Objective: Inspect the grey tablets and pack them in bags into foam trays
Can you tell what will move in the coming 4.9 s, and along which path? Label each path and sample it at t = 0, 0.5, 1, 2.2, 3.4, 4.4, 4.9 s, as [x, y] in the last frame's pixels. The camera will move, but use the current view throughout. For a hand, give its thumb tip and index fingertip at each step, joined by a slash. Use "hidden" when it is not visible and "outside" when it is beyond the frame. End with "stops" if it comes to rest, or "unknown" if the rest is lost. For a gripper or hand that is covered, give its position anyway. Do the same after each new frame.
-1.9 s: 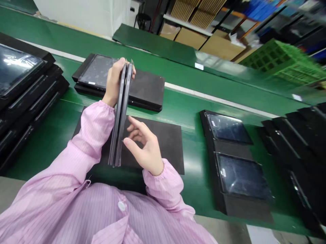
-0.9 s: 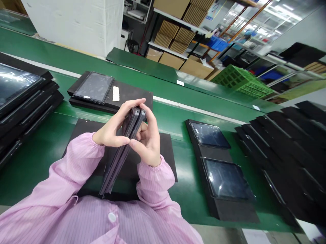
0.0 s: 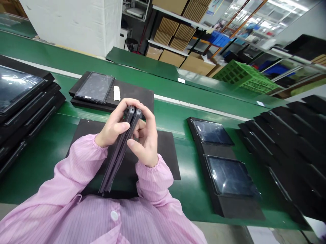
grey tablet in clear film: [123, 149] [123, 150] [116, 148] [120, 136] [142, 141] [156, 151] [156, 151]
grey tablet in clear film: [117, 148] [117, 148] hidden hidden [102, 134] [106, 133] [115, 132]
right hand: [124, 137]/[134, 105] [134, 127]/[134, 106] [129, 129]/[134, 111] [71, 184]/[73, 188] [159, 159]/[163, 156] [128, 140]/[130, 137] [71, 173]/[69, 179]

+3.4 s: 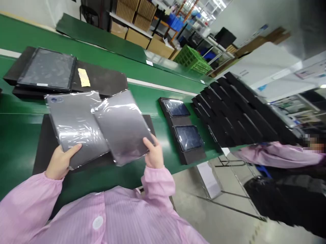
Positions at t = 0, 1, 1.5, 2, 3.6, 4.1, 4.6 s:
grey tablet in clear film: [124, 127] [139, 133] [139, 133] [139, 133] [139, 133] [151, 145] [218, 143]
grey tablet in clear film: [77, 129] [83, 126] [94, 123] [96, 129] [86, 143] [95, 143] [194, 104]
black foam tray: [97, 146] [97, 146] [97, 146] [97, 146] [97, 146] [137, 144] [218, 125]
left hand: [84, 143]/[81, 139] [82, 153]/[81, 146] unknown
right hand: [143, 138]/[145, 135] [111, 129]/[111, 125] [47, 182]/[46, 190] outside/[30, 231] [148, 135]/[148, 132] [167, 151]/[162, 149] [224, 161]/[221, 160]

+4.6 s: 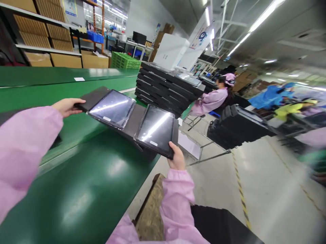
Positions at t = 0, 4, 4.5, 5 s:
grey tablet in clear film: [156, 129] [145, 129] stops
grey tablet in clear film: [112, 108] [120, 110] stops

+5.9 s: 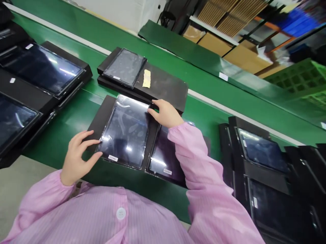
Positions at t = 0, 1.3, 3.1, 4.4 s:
grey tablet in clear film: [171, 155] [171, 155] [171, 144] [176, 151]
left hand: [100, 150]/[99, 144] [105, 152]/[104, 154] [132, 157]/[130, 156] unknown
right hand: [149, 110]/[150, 103] [164, 145]/[171, 152] [192, 125]/[189, 121] [202, 103]/[189, 110]

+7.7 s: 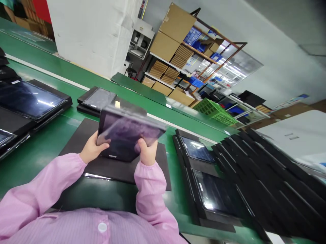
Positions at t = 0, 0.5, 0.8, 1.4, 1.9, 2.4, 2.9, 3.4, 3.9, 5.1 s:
grey tablet in clear film: [130, 131] [144, 136] [138, 126] [146, 139] [151, 135] [163, 131] [163, 130] [163, 131] [165, 130] [139, 124]
grey tablet in clear film: [127, 137] [136, 138] [133, 127] [140, 136] [144, 132] [150, 128] [149, 127] [149, 127] [150, 127] [135, 125]
left hand: [111, 141]/[105, 135] [114, 106]/[113, 119] unknown

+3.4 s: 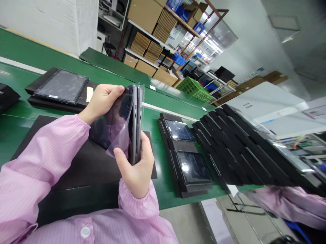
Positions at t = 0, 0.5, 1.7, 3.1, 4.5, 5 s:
grey tablet in clear film: [139, 124] [141, 122] [109, 117] [123, 128] [126, 144] hidden
grey tablet in clear film: [117, 124] [118, 124] [103, 120] [111, 129] [115, 145] hidden
left hand: [126, 85]/[110, 100] [128, 86]/[112, 101] [77, 48]/[96, 78] [110, 56]/[120, 92] unknown
right hand: [115, 148]/[130, 127] [125, 149]/[134, 128] [104, 167]/[108, 139] [116, 164]/[113, 136] [110, 160]/[116, 129] unknown

